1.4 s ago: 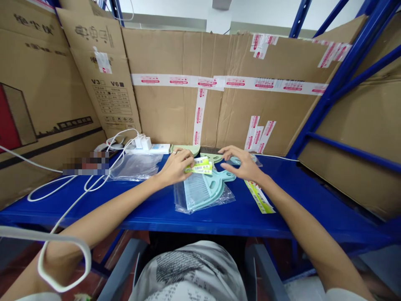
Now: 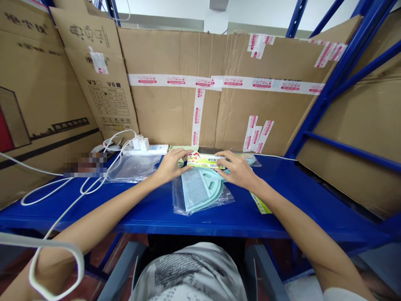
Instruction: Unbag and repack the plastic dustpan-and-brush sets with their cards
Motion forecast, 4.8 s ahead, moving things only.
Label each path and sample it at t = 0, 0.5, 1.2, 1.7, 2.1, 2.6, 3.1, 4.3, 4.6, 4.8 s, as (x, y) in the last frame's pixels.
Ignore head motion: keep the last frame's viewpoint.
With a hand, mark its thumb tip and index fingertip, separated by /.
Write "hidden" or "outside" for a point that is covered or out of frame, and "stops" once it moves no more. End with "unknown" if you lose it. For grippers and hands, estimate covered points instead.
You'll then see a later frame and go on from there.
yellow-green label card: (206, 161) (204, 166) (252, 190) (257, 192) (252, 188) (196, 168) (203, 171) (199, 167) (245, 172) (256, 191)
yellow-green label card: (261, 204) (261, 204) (261, 204) (272, 208) (270, 203) hidden hidden hidden hidden hidden
left hand: (192, 166)/(193, 153) (199, 174)/(198, 158) (193, 163)/(194, 150) (193, 164)/(196, 153) (194, 165)/(196, 154) (196, 169)/(196, 167) (195, 174)/(195, 170) (198, 167)/(196, 167) (192, 160)/(191, 161) (192, 162)/(191, 163)
right hand: (217, 167)/(217, 167) (212, 173)/(214, 171) (252, 188)/(260, 188) (256, 196)/(255, 179) (257, 195)/(250, 181) (207, 175)/(196, 162) (214, 173)/(205, 164) (207, 173)/(206, 169) (244, 176)/(249, 175) (255, 191)/(259, 192)

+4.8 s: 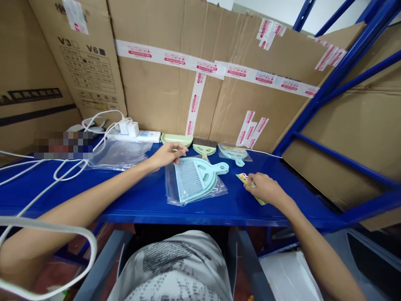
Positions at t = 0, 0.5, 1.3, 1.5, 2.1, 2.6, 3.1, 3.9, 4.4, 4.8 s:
clear plastic bag: (194, 183) (194, 183) (196, 192) (193, 195) (195, 176) (199, 155) (201, 151) (201, 151) (205, 145) (208, 145)
light blue dustpan: (198, 178) (198, 178) (199, 184) (197, 187) (198, 169) (200, 153) (202, 154) (205, 158) stops
light blue hand brushes: (200, 176) (200, 176) (202, 182) (199, 184) (199, 167) (200, 152) (203, 155) (206, 160) stops
left hand: (188, 152)/(187, 153) (183, 154)/(185, 154) (189, 170)/(186, 163) (191, 159)/(187, 160) (187, 149)/(185, 146) (184, 140)/(177, 141) (183, 137)/(176, 138) (182, 135)/(175, 132) (194, 167)/(188, 130) (192, 169)/(193, 140)
right hand: (246, 183)/(250, 185) (224, 163)/(233, 164) (218, 179)/(223, 182) (215, 178)/(219, 180) (215, 156)/(216, 157) (214, 138)/(215, 139) (214, 132)/(218, 134) (208, 135)/(209, 128) (210, 128)/(213, 126) (218, 131)/(219, 130)

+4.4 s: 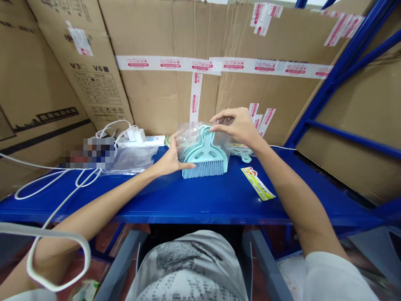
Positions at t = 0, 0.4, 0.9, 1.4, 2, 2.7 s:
clear plastic bag: (204, 144) (206, 143) (213, 131) (251, 73) (223, 109) (192, 125)
light blue dustpan: (206, 158) (207, 158) (207, 157) (207, 172) (207, 177) (204, 173)
light blue hand brushes: (205, 160) (207, 160) (207, 159) (208, 170) (209, 174) (206, 170)
left hand: (197, 167)/(188, 131) (196, 169)/(194, 140) (195, 169)/(194, 144) (195, 178)/(200, 168) (195, 169)/(197, 160) (179, 140)/(177, 126)
right hand: (206, 126)/(211, 124) (214, 128)/(217, 127) (224, 110)/(228, 112) (291, 66)/(295, 70) (245, 92)/(252, 95) (219, 117)/(221, 120)

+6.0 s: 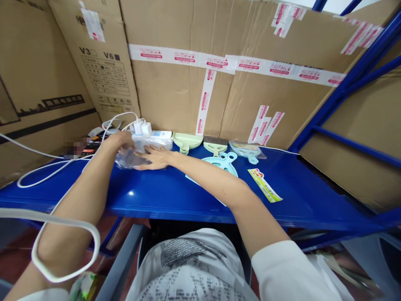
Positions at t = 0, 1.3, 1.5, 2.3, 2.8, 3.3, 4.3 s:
light blue dustpan: (219, 170) (219, 170) (219, 170) (219, 170) (216, 180) (221, 169) (192, 135)
light blue hand brushes: (220, 166) (220, 166) (220, 166) (221, 177) (216, 177) (219, 166) (215, 175)
left hand: (145, 146)/(131, 147) (171, 151)/(163, 140) (164, 156)/(162, 141) (165, 156)/(166, 136) (201, 163)/(203, 163) (202, 149)/(204, 143) (169, 135)/(177, 127)
right hand: (135, 171)/(134, 153) (233, 150)/(230, 152) (233, 149)/(229, 151) (217, 167)/(216, 160) (212, 168)/(217, 170) (218, 157)/(216, 157) (207, 168)/(212, 167)

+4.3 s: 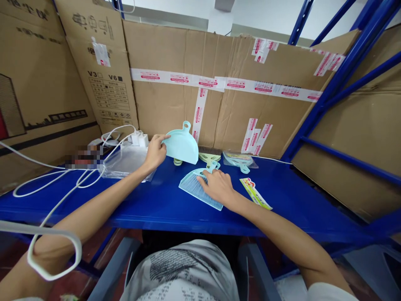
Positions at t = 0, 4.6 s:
light blue dustpan: (182, 145) (186, 153)
left hand: (163, 145)/(171, 138) (182, 162)/(181, 157)

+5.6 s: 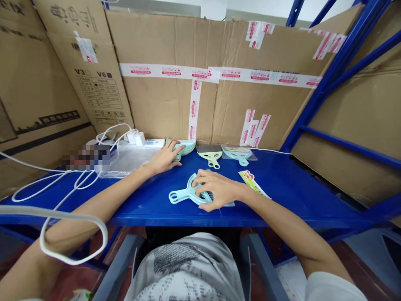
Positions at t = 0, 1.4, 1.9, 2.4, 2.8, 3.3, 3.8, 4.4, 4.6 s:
light blue hand brushes: (199, 191) (202, 188) (201, 188) (202, 189) (206, 176) (196, 141) (197, 144) (204, 147) (218, 136)
left hand: (182, 161)/(186, 148) (188, 168)/(188, 171) (184, 202)/(198, 174) (182, 189)/(198, 173) (189, 177)/(196, 166) (185, 157)/(181, 143) (183, 160)/(181, 143) (196, 166)/(192, 149) (188, 160)/(186, 149)
right hand: (200, 209)/(201, 201) (208, 160)/(206, 158) (210, 165)/(204, 160) (210, 161)/(203, 156) (228, 137)/(223, 140) (212, 145)/(193, 158) (196, 172)/(194, 157) (210, 147)/(209, 150) (220, 133)/(223, 138)

